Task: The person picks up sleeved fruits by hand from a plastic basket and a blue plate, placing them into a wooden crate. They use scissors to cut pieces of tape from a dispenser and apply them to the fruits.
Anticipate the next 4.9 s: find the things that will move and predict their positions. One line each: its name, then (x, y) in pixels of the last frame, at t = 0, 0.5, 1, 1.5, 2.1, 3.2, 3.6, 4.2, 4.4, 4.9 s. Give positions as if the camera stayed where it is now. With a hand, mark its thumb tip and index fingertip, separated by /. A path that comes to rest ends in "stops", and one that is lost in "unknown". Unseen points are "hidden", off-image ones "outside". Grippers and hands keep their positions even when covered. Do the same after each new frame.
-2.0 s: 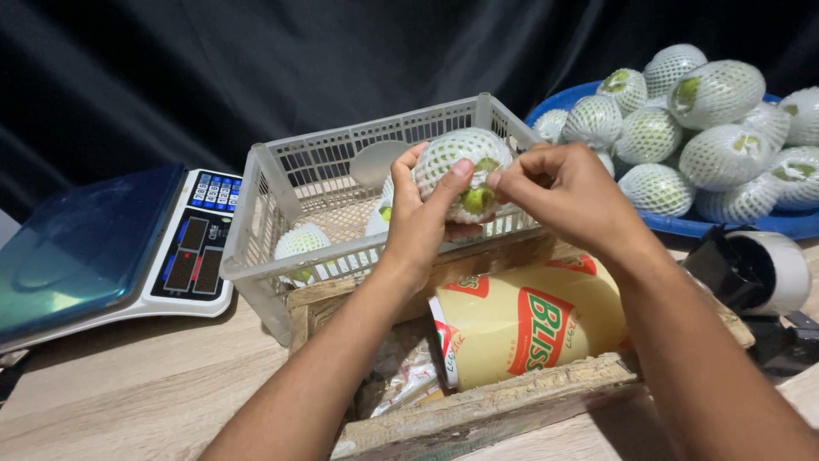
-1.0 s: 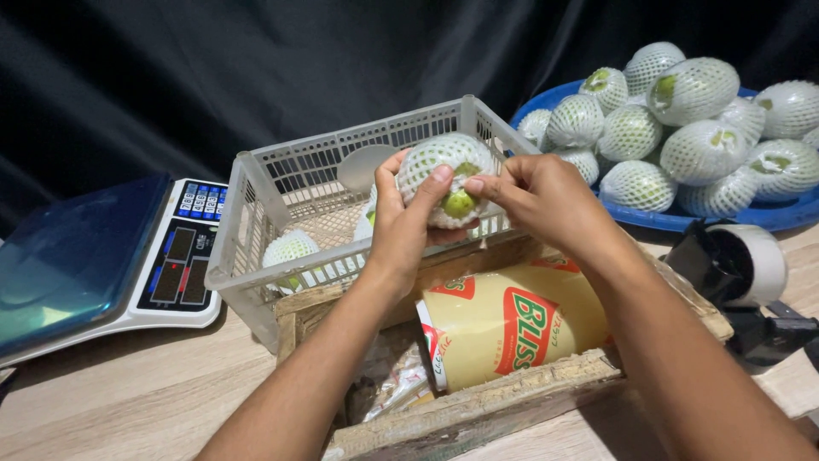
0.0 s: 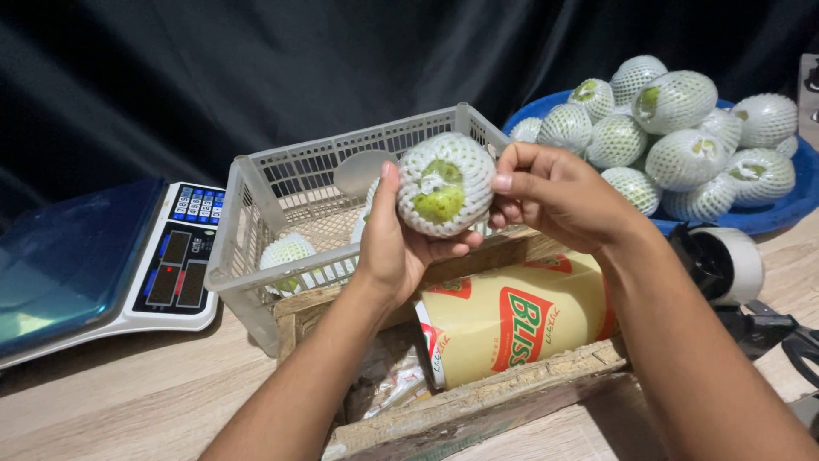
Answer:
green fruit in white foam net and cling film: (445, 184) (446, 196) (459, 182) (486, 183) (561, 177) (618, 73) (620, 86) (611, 85) stops
left hand: (390, 159)/(438, 181) (431, 171)/(421, 166) (453, 188)/(407, 135) (479, 225)/(426, 130) (480, 237)/(451, 159) (606, 108)/(559, 69) (587, 113)/(570, 95) (455, 144)/(446, 131) (392, 196)/(378, 179) (401, 271)/(359, 265)
right hand: (491, 183)/(496, 187) (480, 187)/(490, 176) (505, 143)/(486, 159) (469, 226)/(478, 137) (462, 238)/(482, 136) (538, 329)/(523, 315) (539, 325)/(512, 315) (559, 303)/(552, 295) (541, 305)/(532, 291) (417, 236)/(412, 229)

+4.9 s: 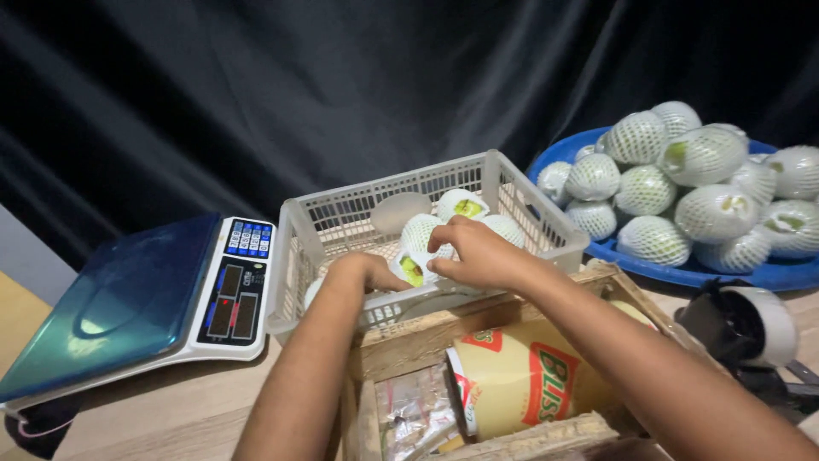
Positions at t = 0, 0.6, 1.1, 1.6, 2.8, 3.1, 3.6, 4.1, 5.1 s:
green fruit in white foam net: hidden hidden hidden hidden hidden hidden (336, 228) (407, 188) (411, 182)
left hand: (422, 294)/(383, 286) (376, 338)/(368, 318) (381, 316)/(370, 294) (377, 301)/(367, 285) (382, 306)/(354, 299) (382, 307)/(347, 307) (331, 211)/(348, 212) (399, 165)/(394, 149) (425, 174)/(400, 152)
right hand: (437, 264)/(433, 257) (424, 269)/(423, 259) (429, 240)/(428, 235) (428, 239)/(426, 235) (409, 230)/(407, 227) (408, 224)/(404, 220) (414, 190)/(414, 185) (429, 148)/(411, 168) (438, 150)/(431, 147)

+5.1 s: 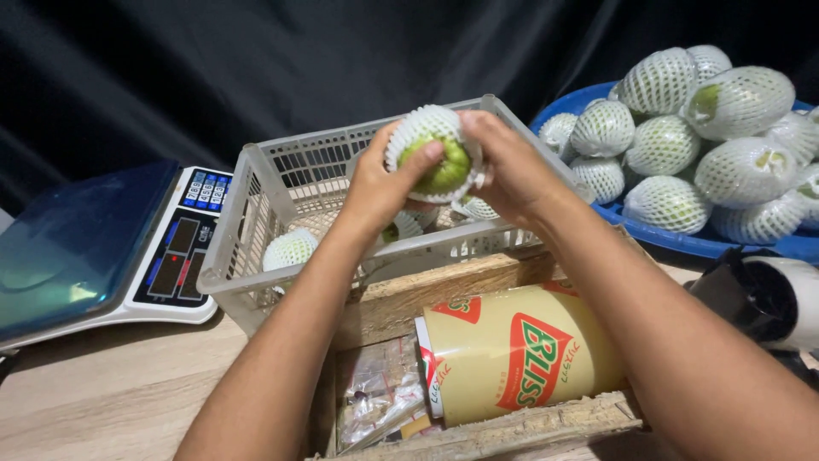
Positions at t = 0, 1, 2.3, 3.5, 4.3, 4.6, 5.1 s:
green fruit in white foam net: (433, 155) (459, 137) (427, 141) (436, 136) (441, 125) (440, 130) (440, 141)
left hand: (446, 146)/(415, 119) (417, 147)/(423, 119) (441, 139)/(400, 110) (394, 119)/(394, 104) (460, 172)/(405, 95) (458, 177)/(402, 89) (457, 182)/(409, 98)
right hand: (461, 117)/(451, 113) (436, 160)/(486, 109) (450, 129)/(461, 110) (442, 153)/(467, 100) (478, 105)/(451, 124) (474, 120)/(471, 103) (466, 138)/(460, 111)

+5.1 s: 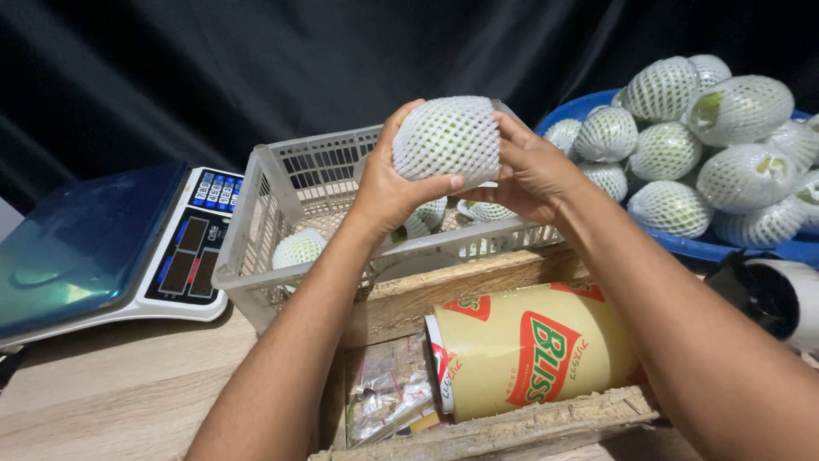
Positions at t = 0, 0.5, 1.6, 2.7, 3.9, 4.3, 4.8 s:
left hand: (461, 183)/(415, 101) (460, 164)/(418, 108) (459, 165)/(426, 125) (437, 134)/(431, 132) (440, 137)/(434, 136) (435, 130)/(430, 141) (449, 150)/(441, 144)
right hand: (471, 140)/(465, 114) (481, 122)/(466, 108) (462, 138)/(473, 109) (448, 187)/(465, 99) (486, 126)/(466, 90) (438, 210)/(454, 101) (451, 185)/(473, 106)

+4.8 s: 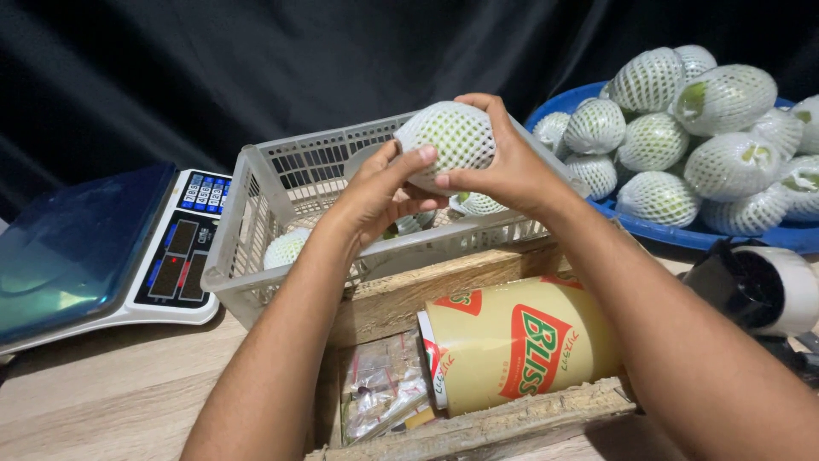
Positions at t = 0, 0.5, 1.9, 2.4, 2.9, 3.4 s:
left hand: (436, 147)/(428, 141) (438, 151)/(428, 144) (429, 140)/(428, 155) stops
right hand: (439, 182)/(459, 102) (436, 190)/(456, 108) (436, 188)/(456, 112) (431, 190)/(456, 93) (437, 192)/(460, 113) (436, 199)/(455, 111)

